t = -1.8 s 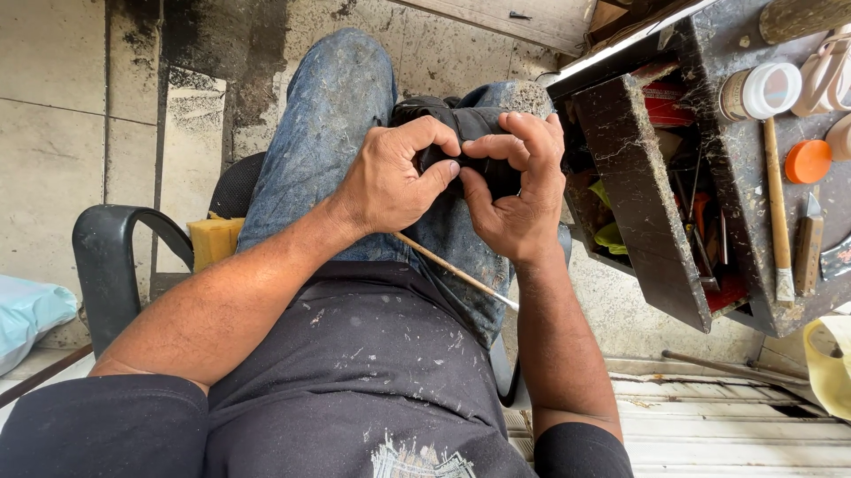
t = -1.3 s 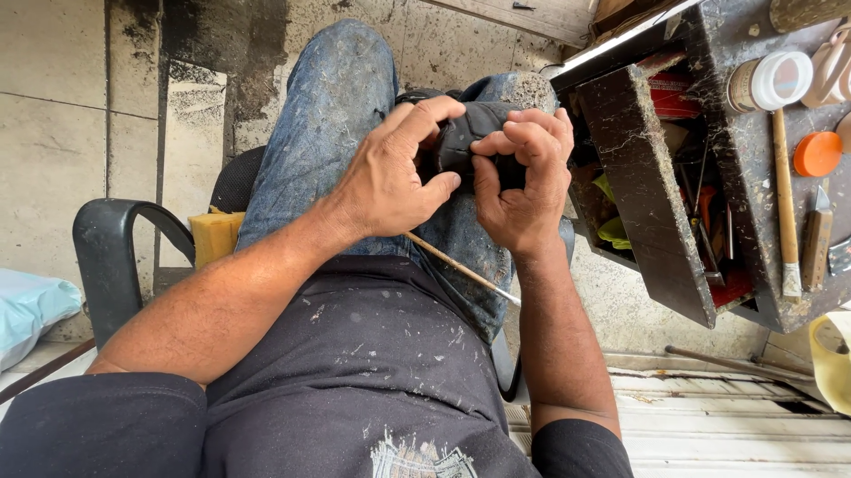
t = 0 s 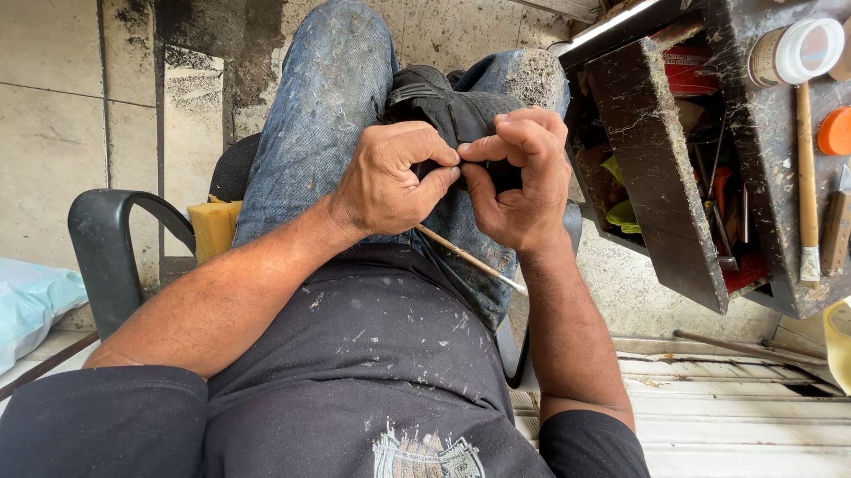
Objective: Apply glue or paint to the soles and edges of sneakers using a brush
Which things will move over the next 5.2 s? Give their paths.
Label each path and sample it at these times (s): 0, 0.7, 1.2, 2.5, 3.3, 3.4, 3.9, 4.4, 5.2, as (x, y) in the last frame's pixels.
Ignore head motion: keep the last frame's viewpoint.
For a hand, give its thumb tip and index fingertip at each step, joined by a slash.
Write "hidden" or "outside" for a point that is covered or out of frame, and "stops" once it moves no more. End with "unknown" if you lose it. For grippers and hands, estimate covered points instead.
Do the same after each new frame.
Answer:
black shoe: (455, 119) (453, 126) (461, 121) (519, 144) (512, 138) (520, 138) (523, 138) (559, 152) (594, 156)
left hand: (458, 160)/(456, 168) (451, 174)/(450, 105) (454, 161)/(458, 112) (495, 176)/(504, 168) (491, 173)/(494, 164) (495, 181)/(498, 155) (488, 171)/(498, 157) (497, 178)/(513, 133) (506, 190)/(531, 131)
right hand: (458, 159)/(494, 129) (463, 154)/(484, 156) (465, 155)/(493, 168) (515, 173)/(573, 144) (505, 167)/(556, 135) (505, 171)/(555, 136) (510, 166)/(559, 134) (516, 194)/(606, 137) (517, 199)/(598, 149)

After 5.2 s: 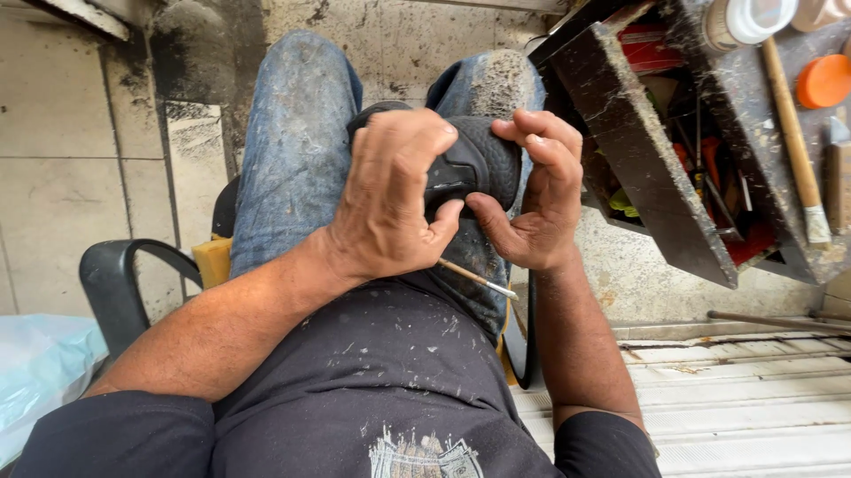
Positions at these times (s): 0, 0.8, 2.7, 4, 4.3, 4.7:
black shoe: (459, 153) (391, 150) outside outside hidden hidden
white sneaker with purple laces: hidden hidden outside outside (436, 119) (460, 127)
long thin wooden brush: (476, 278) (476, 278) (463, 206) outside (428, 189) (678, 43)
left hand: (455, 193)/(454, 134) (430, 203)/(429, 164) outside outside (418, 127)/outside (439, 148)/(436, 7)
right hand: (468, 200)/(531, 141) (461, 173)/(482, 132) (515, 224)/(523, 223) (467, 15)/outside (411, 245)/(478, 163) (589, 103)/(596, 73)

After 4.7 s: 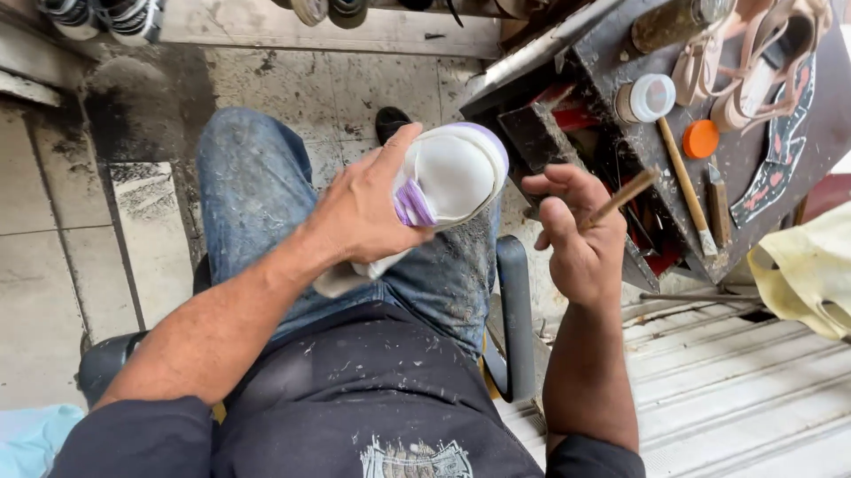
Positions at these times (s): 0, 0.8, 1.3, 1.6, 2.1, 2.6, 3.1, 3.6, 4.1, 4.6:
white sneaker with purple laces: (432, 193) (420, 176) (405, 198) (399, 212) (410, 210) (404, 226) (404, 220) (407, 223) (425, 226) (432, 222)
long thin wooden brush: (612, 203) (531, 162) (545, 165) (525, 196) (656, 199) (793, 175) (741, 101) (726, 123) (685, 185) (566, 185)
left hand: (431, 236)/(417, 124) (392, 196)/(413, 109) (412, 197)/(412, 132) (430, 190)/(454, 168) (438, 134)/(484, 148) (447, 146)/(486, 170) (449, 125)/(484, 150) (446, 124)/(484, 147) (457, 114)/(487, 141) (473, 121)/(487, 138)
right hand: (547, 202)/(547, 173) (473, 187)/(485, 165) (470, 172)/(487, 149) (456, 189)/(481, 164) (636, 174)/(579, 170) (726, 150)/(723, 145) (685, 92)/(692, 92) (711, 108)/(719, 111) (687, 167)/(681, 167) (503, 148)/(505, 161)

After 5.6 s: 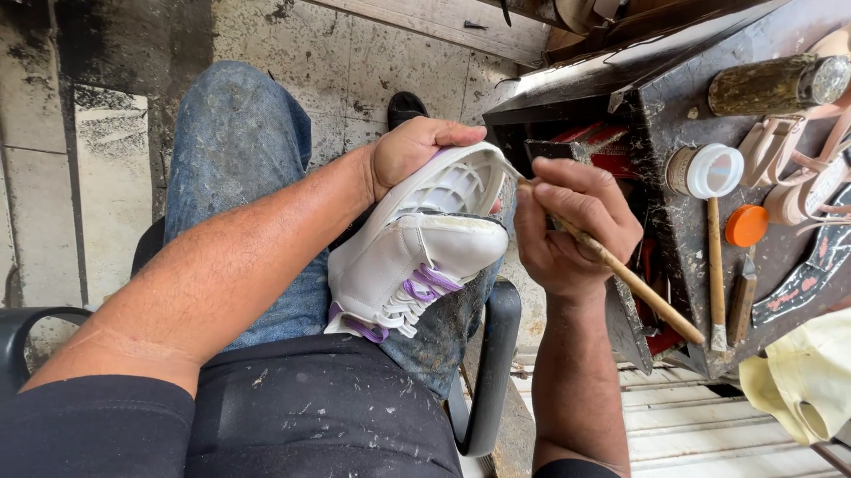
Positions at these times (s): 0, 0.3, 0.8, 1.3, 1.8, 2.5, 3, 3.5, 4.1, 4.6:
white sneaker with purple laces: (419, 246) (421, 246) (421, 248) (444, 269) (470, 321) (454, 281) (435, 278) stops
long thin wooden brush: (605, 256) (625, 249) (622, 254) outside (847, 215) (775, 251) (674, 382) (669, 348) (672, 356) (648, 348)
left hand: (491, 155)/(501, 177) (500, 158)/(503, 182) (484, 153)/(499, 173) (492, 201)/(522, 222) (473, 273)/(525, 270) (469, 198)/(527, 209) (504, 189)/(526, 208) (525, 187)/(506, 220) (526, 185)/(503, 216) (517, 182)/(505, 222)
right hand: (517, 185)/(523, 199) (529, 180)/(538, 192) (532, 203)/(538, 217) (812, 238)/(826, 238) (776, 180)/(785, 184) (787, 221)/(766, 230) (576, 300)/(572, 316) (559, 258)/(566, 278) (571, 259)/(588, 283) (550, 279)/(571, 283)

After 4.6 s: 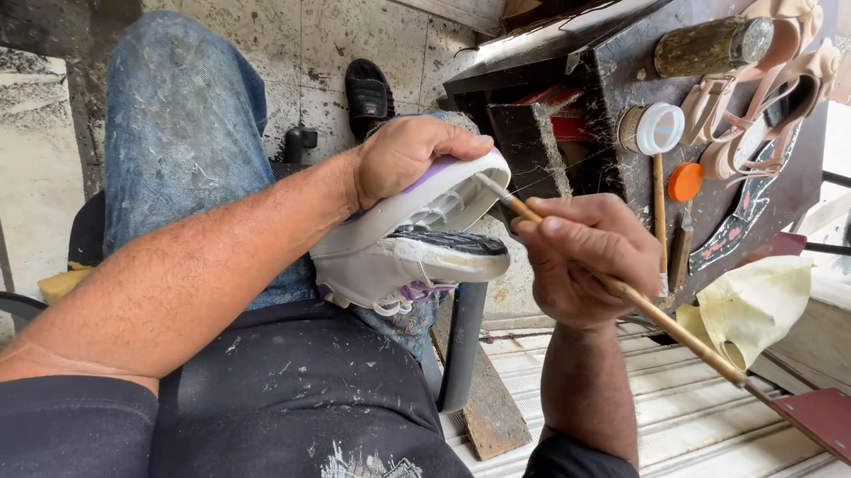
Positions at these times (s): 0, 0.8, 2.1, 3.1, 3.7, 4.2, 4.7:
white sneaker with purple laces: (412, 232) (413, 250) (402, 229) (419, 324) (434, 317) (440, 318) (389, 235)
long thin wooden brush: (612, 281) (769, 262) (739, 217) (636, 386) (676, 406) (651, 365) (704, 297)
left hand: (487, 138)/(477, 178) (485, 193)/(505, 202) (388, 137)/(461, 161) (517, 264)/(506, 286) (525, 242)/(516, 269) (518, 251)/(518, 270) (430, 149)/(483, 179)
right hand: (523, 226)/(543, 229) (710, 206)/(724, 228) (758, 201)/(734, 202) (513, 308)/(512, 330) (558, 317)/(567, 337) (530, 309)/(531, 323) (747, 345)/(740, 296)

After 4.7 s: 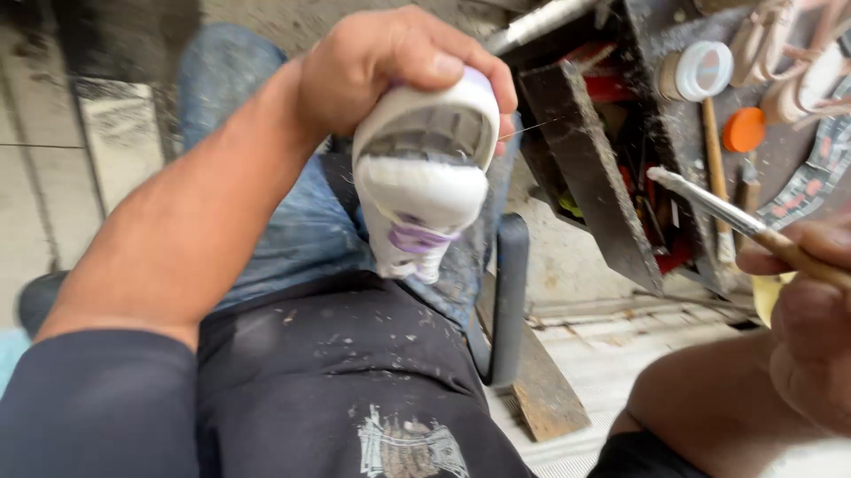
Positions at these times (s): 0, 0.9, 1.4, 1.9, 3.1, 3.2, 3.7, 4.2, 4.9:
white sneaker with purple laces: (423, 179) (401, 196) (425, 189) (419, 190) (470, 117) (471, 115) (503, 102) stops
long thin wooden brush: (765, 236) (553, 178) (546, 232) (533, 241) (809, 124) (793, 126) (658, 183) (597, 183) (612, 185)
left hand: (453, 86)/(509, 122) (466, 102)/(486, 155) (446, 120)/(449, 93) (410, 204)/(406, 109) (489, 120)/(479, 34) (492, 118)/(484, 31) (470, 93)/(496, 48) (501, 101)/(504, 49) (509, 109)/(508, 53)
right hand: (818, 281)/(808, 232) (489, 196)/(489, 201) (492, 218)/(492, 227) (494, 217)/(488, 223) (781, 111)/(805, 110) (776, 111)/(795, 110) (606, 169)/(621, 168) (526, 159)/(539, 166) (549, 154)/(555, 163)

